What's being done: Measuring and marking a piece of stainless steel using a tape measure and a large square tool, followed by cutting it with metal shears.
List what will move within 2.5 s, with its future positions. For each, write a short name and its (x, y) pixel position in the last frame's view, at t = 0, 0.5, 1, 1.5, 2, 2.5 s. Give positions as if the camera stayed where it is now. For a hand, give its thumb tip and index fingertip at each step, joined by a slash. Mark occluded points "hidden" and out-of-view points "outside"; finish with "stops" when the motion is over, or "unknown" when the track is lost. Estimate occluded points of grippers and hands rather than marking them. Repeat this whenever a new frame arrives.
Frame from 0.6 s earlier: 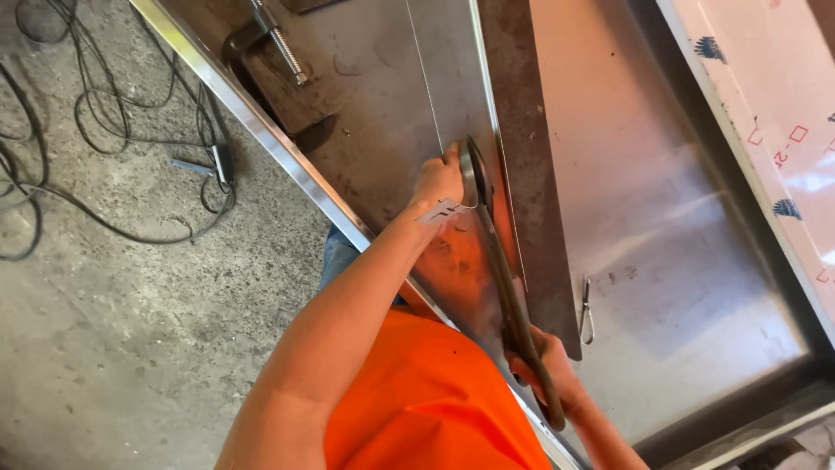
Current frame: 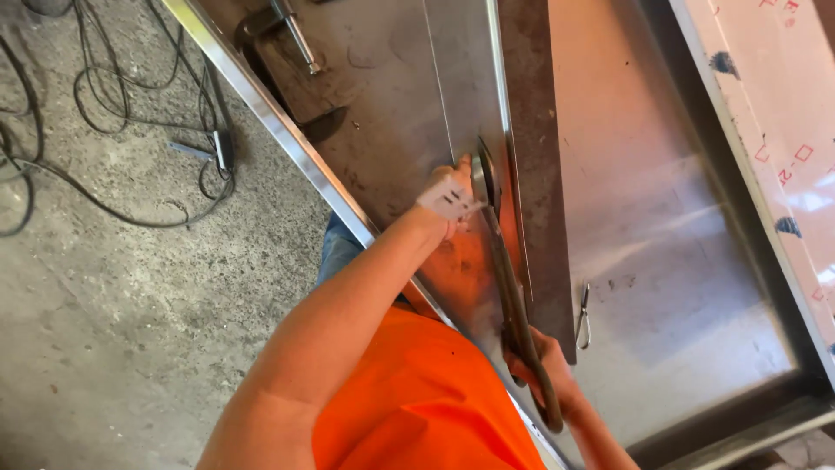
left hand: (466, 155)/(469, 197) (451, 137)/(455, 153) (455, 141)/(459, 157) (462, 140)/(469, 158) (454, 137)/(463, 172) (452, 127)/(454, 145)
right hand: (508, 360)/(506, 347) (487, 364)/(499, 344) (498, 358)/(498, 343) (494, 361)/(499, 328) (500, 347)/(502, 327) (507, 353)/(502, 334)

